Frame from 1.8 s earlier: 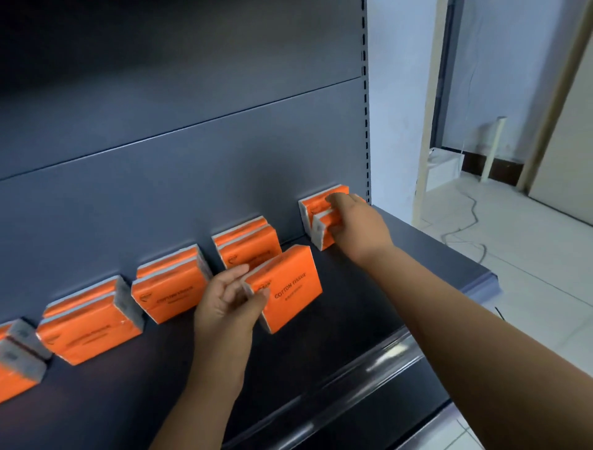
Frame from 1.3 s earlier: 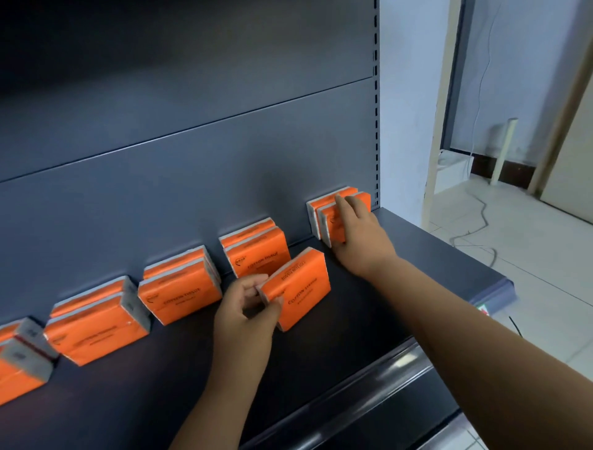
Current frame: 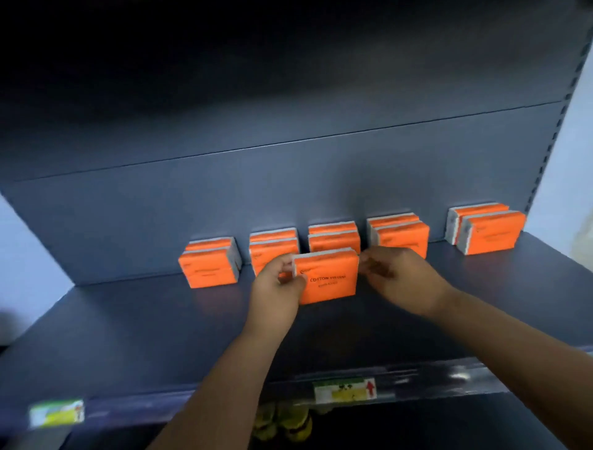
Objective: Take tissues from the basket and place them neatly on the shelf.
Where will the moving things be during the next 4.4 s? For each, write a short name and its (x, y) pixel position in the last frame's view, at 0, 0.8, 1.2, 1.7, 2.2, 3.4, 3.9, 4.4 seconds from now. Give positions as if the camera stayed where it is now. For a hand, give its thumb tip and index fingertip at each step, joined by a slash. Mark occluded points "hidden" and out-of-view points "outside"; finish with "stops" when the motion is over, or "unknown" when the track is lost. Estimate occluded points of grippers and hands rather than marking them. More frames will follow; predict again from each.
orange tissue pack: (325, 276) (211, 283) (206, 278) (201, 278) stops
left hand: (301, 277)/(304, 260) (190, 295)/(187, 284) (189, 293)/(183, 273) (189, 291)/(187, 276) (109, 312)/(94, 296) outside outside outside
right hand: (370, 273)/(357, 271) (234, 312)/(225, 268) (225, 305)/(225, 263) (222, 296)/(225, 262) (125, 331)/(138, 286) outside unknown

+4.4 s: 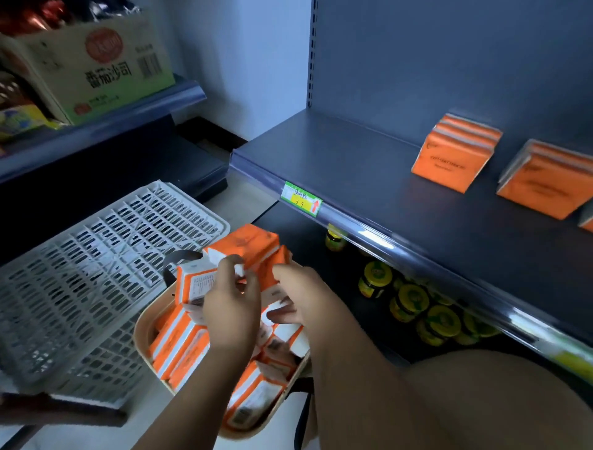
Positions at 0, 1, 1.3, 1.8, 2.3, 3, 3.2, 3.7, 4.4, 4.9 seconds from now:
orange tissue pack: (243, 247) (307, 196) (460, 165) outside outside (565, 208) (566, 207) (563, 206) (572, 202) (575, 201)
orange tissue pack: (273, 267) (398, 224) (577, 217) outside outside outside outside outside outside outside
left hand: (248, 271)/(242, 263) (285, 232)/(263, 203) (404, 193)/(395, 157) (558, 161)/(538, 150) (581, 159)/(584, 148) (557, 207)/(586, 187) (533, 206)/(573, 189) (538, 200)/(571, 188) (547, 196)/(577, 182) (551, 196)/(579, 183)
right hand: (273, 276)/(269, 281) (407, 243)/(418, 228) (586, 243)/outside outside outside outside outside outside outside outside

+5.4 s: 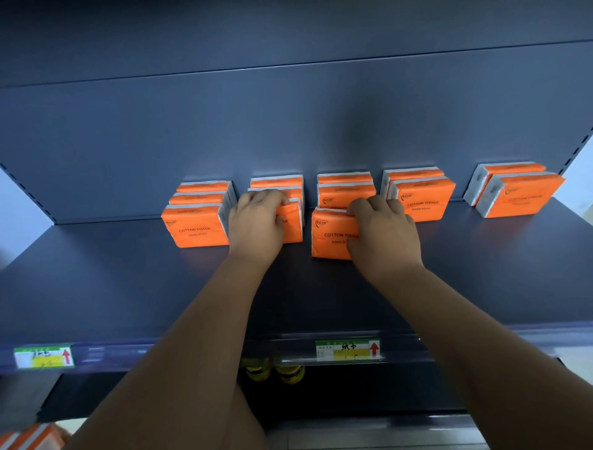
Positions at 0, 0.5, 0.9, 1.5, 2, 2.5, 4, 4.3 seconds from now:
orange tissue pack: (281, 221) (283, 221) (282, 222) (267, 225) stops
orange tissue pack: (340, 234) (340, 233) (341, 233) (340, 225) stops
left hand: (270, 220)/(283, 203) (277, 219)/(283, 201) (276, 220)/(280, 199) (314, 225)/(327, 206) (317, 224)/(329, 203) (320, 222)/(328, 199) (55, 397)/(5, 335) outside
right hand: (361, 238)/(355, 212) (363, 235)/(356, 210) (361, 235)/(357, 211) (370, 233)/(359, 208) (367, 229)/(361, 203) (358, 224)/(359, 196) (84, 381)/(135, 296) outside

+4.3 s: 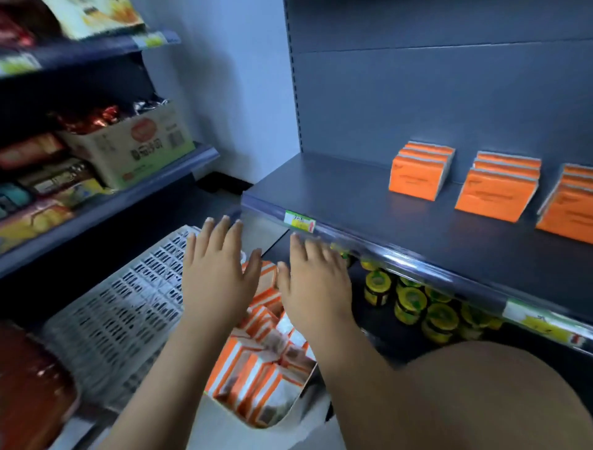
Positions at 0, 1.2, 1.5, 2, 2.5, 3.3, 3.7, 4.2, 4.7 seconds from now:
orange tissue pack: hidden (270, 269) (270, 269) (285, 269) (287, 273) (251, 263) (287, 205) outside outside
orange tissue pack: hidden (285, 306) (289, 300) (288, 303) (302, 288) (288, 269) (343, 200) outside outside
left hand: (255, 252)/(234, 229) (248, 295)/(246, 293) (255, 291)/(256, 279) (273, 288)/(268, 302) (287, 295)/(288, 255) (247, 258)/(238, 264) (278, 204)/(275, 206) (572, 199)/(550, 197) outside
right hand: (283, 263)/(299, 240) (290, 311)/(295, 299) (278, 311)/(285, 308) (282, 309)/(286, 297) (288, 297)/(296, 283) (297, 272)/(307, 258) (354, 221)/(354, 212) outside outside

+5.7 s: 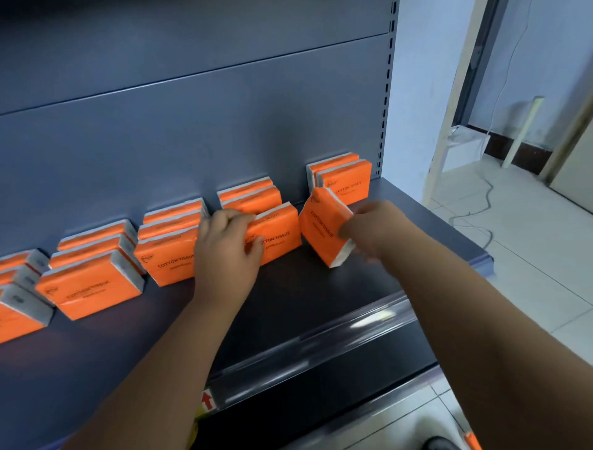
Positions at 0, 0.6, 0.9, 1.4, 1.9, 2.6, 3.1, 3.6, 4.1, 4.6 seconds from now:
orange tissue pack: (271, 234) (268, 227) (263, 224) (266, 221) (269, 220) (266, 217) stops
orange tissue pack: (326, 226) (330, 227) (335, 225) (329, 224) (329, 224) (349, 210) (353, 204) (355, 191) stops
left hand: (255, 238)/(250, 216) (247, 235)/(243, 213) (243, 233)/(236, 211) (246, 232)/(244, 208) (247, 232)/(245, 206) (348, 248)/(326, 203) (340, 239)/(332, 194) (352, 239)/(333, 193) (341, 219)/(330, 191) (287, 223)/(271, 197)
right hand: (350, 229)/(348, 226) (359, 219)/(354, 215) (364, 219)/(353, 205) (359, 214)/(345, 195) (359, 215)/(345, 192) (382, 206)/(363, 185) (372, 201)/(375, 192) (356, 192)/(361, 183) (356, 200)/(356, 207) (290, 199)/(300, 192)

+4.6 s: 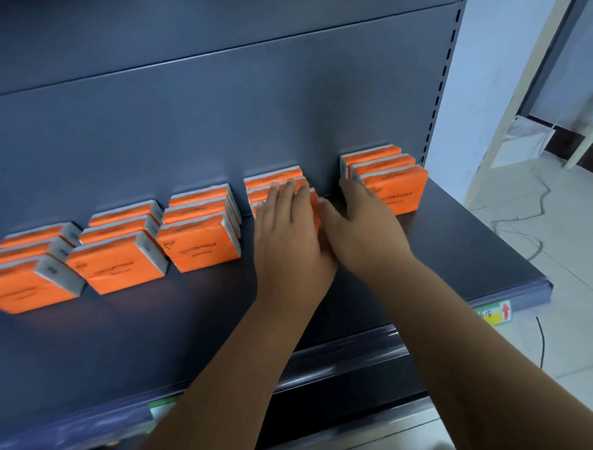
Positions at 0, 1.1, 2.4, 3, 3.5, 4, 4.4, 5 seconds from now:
orange tissue pack: hidden outside outside outside outside outside hidden (54, 387)
orange tissue pack: hidden hidden outside outside outside outside outside (274, 360)
left hand: (316, 223)/(301, 193) outside outside outside outside outside outside (111, 370)/(108, 293)
right hand: (322, 197)/(333, 189) outside outside outside outside outside outside (339, 395)/(314, 346)

